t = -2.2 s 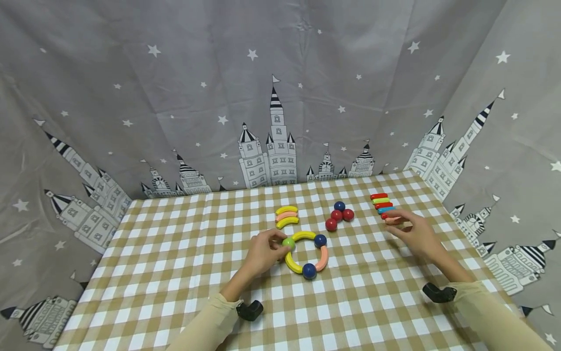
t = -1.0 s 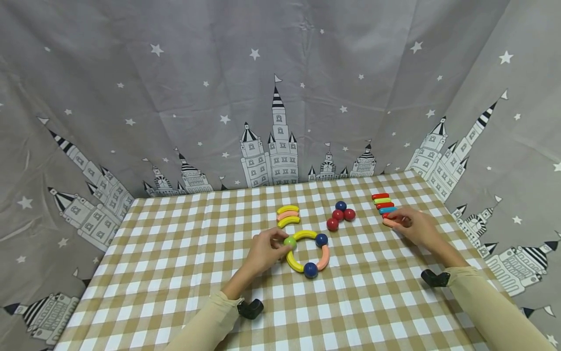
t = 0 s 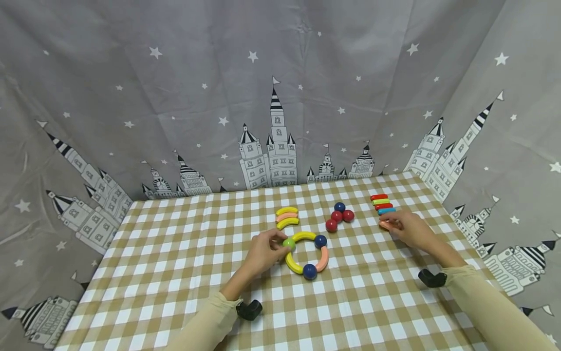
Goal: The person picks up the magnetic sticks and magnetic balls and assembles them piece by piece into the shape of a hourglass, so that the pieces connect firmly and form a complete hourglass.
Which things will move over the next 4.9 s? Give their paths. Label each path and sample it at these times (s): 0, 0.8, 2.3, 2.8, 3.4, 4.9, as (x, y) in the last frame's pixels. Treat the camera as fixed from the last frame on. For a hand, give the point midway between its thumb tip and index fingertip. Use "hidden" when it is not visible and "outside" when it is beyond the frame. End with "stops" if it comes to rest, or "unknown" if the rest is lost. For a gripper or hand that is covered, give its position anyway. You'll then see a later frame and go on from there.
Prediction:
short pink magnetic stick: (387, 226) (358, 221) (321, 230) stops
right hand: (369, 224) (343, 220) (309, 228) (310, 227) (352, 216) (376, 219)

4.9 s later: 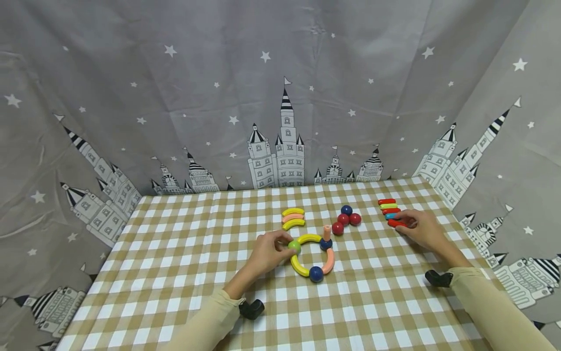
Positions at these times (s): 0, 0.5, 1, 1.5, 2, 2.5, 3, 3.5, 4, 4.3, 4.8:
short red magnetic stick: (397, 222) (396, 225) (391, 227) (377, 230) (360, 240) (337, 252) (320, 261) stops
right hand: (383, 223) (381, 224) (376, 226) (364, 230) (348, 238) (325, 251) (309, 260) (306, 264) stops

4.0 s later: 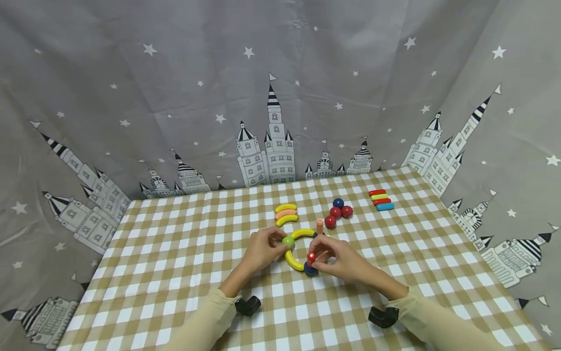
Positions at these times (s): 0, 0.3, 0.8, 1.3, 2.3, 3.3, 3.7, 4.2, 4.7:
short pink magnetic stick: (320, 227) (320, 227) (320, 227) (320, 227) (320, 227) (297, 228) (296, 229) (297, 230) (294, 236)
short red magnetic stick: (311, 258) (311, 259) (311, 259) (311, 260) (311, 260) (326, 239) (328, 239) stops
left hand: (279, 240) (279, 240) (278, 241) (278, 242) (279, 243) (283, 266) (280, 244) (288, 235) (285, 241)
right hand: (301, 259) (300, 259) (298, 261) (299, 261) (298, 265) (314, 241) stops

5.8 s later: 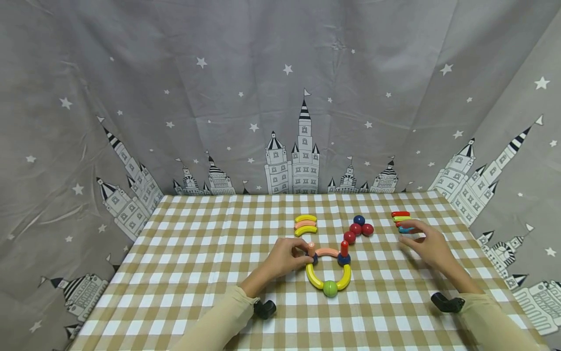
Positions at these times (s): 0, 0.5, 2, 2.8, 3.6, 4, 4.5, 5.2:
short light blue magnetic stick: (408, 230) (407, 230) (405, 234) (382, 247) (343, 264) (331, 278) stops
right hand: (387, 230) (392, 228) (390, 233) (369, 246) (331, 263) (320, 274) stops

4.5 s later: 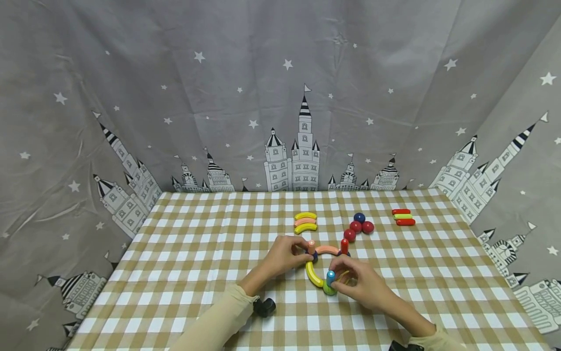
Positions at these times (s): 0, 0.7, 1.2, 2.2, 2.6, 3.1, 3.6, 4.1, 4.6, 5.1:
red magnetic ball: (368, 227) (368, 227) (368, 227) (368, 227) (368, 228) (368, 227) (368, 228) (372, 228) (365, 231) (345, 244)
right hand: (319, 278) (320, 277) (336, 260) (359, 226) (357, 226) (357, 226) (357, 227) (358, 227) (354, 230) (331, 245)

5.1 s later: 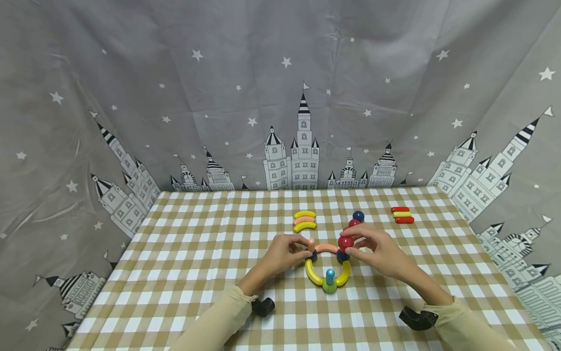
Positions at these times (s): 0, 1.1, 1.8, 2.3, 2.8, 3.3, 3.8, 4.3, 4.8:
short red magnetic stick: (344, 244) (344, 244) (344, 244) (344, 244) (344, 244) (344, 246) (342, 250) (341, 251) (338, 255)
short light blue magnetic stick: (330, 277) (330, 277) (329, 271) (329, 271) (329, 272) (329, 272) (322, 268) stops
red magnetic ball: (345, 243) (332, 265) (326, 254) (326, 255) (326, 255) (326, 254) (323, 250) stops
left hand: (301, 249) (302, 246) (307, 250) (309, 254) (309, 255) (309, 254) (307, 249) (312, 249) (316, 247)
right hand: (332, 243) (318, 266) (314, 253) (315, 253) (328, 243) (333, 242) (330, 247) (330, 248) (326, 254)

